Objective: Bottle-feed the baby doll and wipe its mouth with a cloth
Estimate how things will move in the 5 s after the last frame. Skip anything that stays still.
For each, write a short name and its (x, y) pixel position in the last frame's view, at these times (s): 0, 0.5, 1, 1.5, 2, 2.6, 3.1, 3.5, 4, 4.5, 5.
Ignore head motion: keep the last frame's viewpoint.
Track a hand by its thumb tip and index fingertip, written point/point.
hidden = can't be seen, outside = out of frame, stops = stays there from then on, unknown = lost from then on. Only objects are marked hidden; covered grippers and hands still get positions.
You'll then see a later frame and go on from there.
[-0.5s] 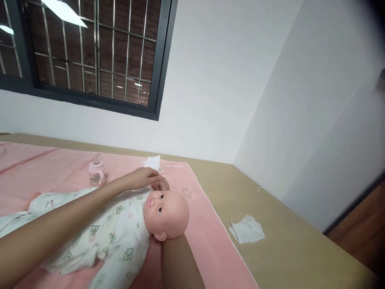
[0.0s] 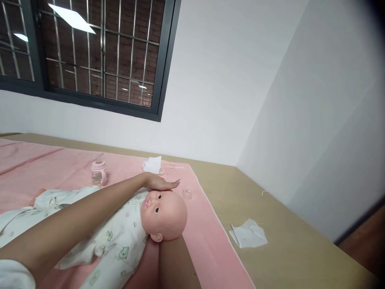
baby doll in white printed onesie: (112, 230) (114, 228) (113, 232) (105, 220) stops
left hand: (179, 187)/(168, 200) (183, 184)/(177, 209) (184, 184)/(178, 204) (151, 163)/(152, 174) (80, 156)/(85, 169) (96, 172)/(85, 162) (99, 175)/(88, 163) (104, 175)/(100, 162) (127, 159)/(131, 154) (160, 174)/(161, 170) (155, 171)/(161, 167)
right hand: (148, 180)/(155, 175) (181, 173)/(178, 170) (213, 180)/(213, 178) (202, 184)/(201, 184) (194, 187)/(192, 188) (191, 185)/(189, 186) (187, 187)/(188, 186) (188, 187)/(189, 186) (193, 185)/(192, 185) (198, 184)/(195, 186) (197, 182)/(194, 182)

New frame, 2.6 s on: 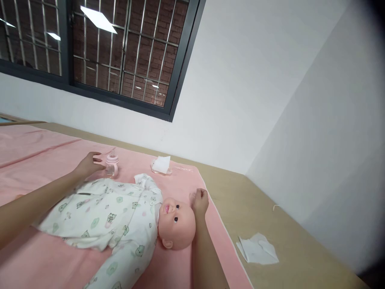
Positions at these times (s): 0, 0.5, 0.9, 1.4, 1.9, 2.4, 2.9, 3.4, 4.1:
white wiping cloth: (162, 164) (162, 164) (162, 164) (162, 164) (164, 161) (170, 164) (177, 185) (177, 179) (155, 202)
left hand: (109, 165)/(100, 154) (112, 168)/(102, 155) (116, 169)/(112, 155) (139, 156)/(143, 151) (168, 175)/(169, 171) (164, 170)/(170, 167) (166, 183)/(182, 181) (179, 186)/(178, 170) (167, 195)/(158, 195)
right hand: (198, 189)/(197, 190) (195, 190)/(196, 189) (195, 191)/(196, 190) (201, 189)/(199, 189) (206, 189)/(203, 190) (205, 187)/(203, 187) (185, 182)/(189, 173) (181, 176)/(182, 166) (186, 169)/(187, 161)

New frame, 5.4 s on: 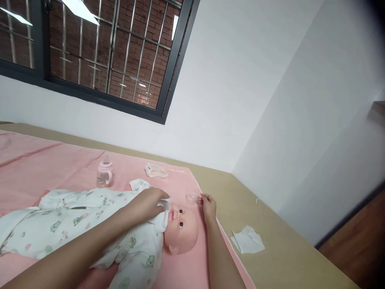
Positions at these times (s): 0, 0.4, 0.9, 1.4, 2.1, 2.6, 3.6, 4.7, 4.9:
left hand: (162, 207)/(162, 209) (160, 205)/(169, 208) (160, 206)/(171, 210) (160, 208)/(168, 215) (159, 213)/(165, 220) (157, 212)/(164, 220) (162, 207)/(166, 214) (166, 211)/(167, 219) (165, 211)/(164, 219)

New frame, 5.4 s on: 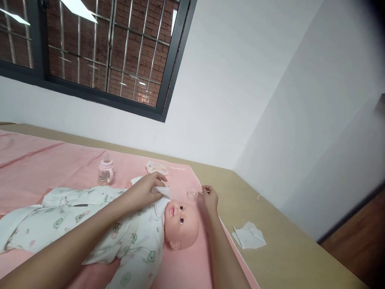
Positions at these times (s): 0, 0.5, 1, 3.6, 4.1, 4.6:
white wiping cloth: (161, 194) (154, 187) (163, 187) (156, 166) stops
clear bottle cap: (192, 194) hidden hidden hidden (192, 195) (201, 192)
left hand: (159, 194)/(165, 198) (153, 184)/(159, 192) (131, 160)/(139, 157) (103, 168)/(101, 155) (106, 172)/(108, 160) (109, 172)/(109, 164)
right hand: (203, 187)/(201, 187) (161, 189)/(161, 181) (171, 175)/(176, 178) unknown

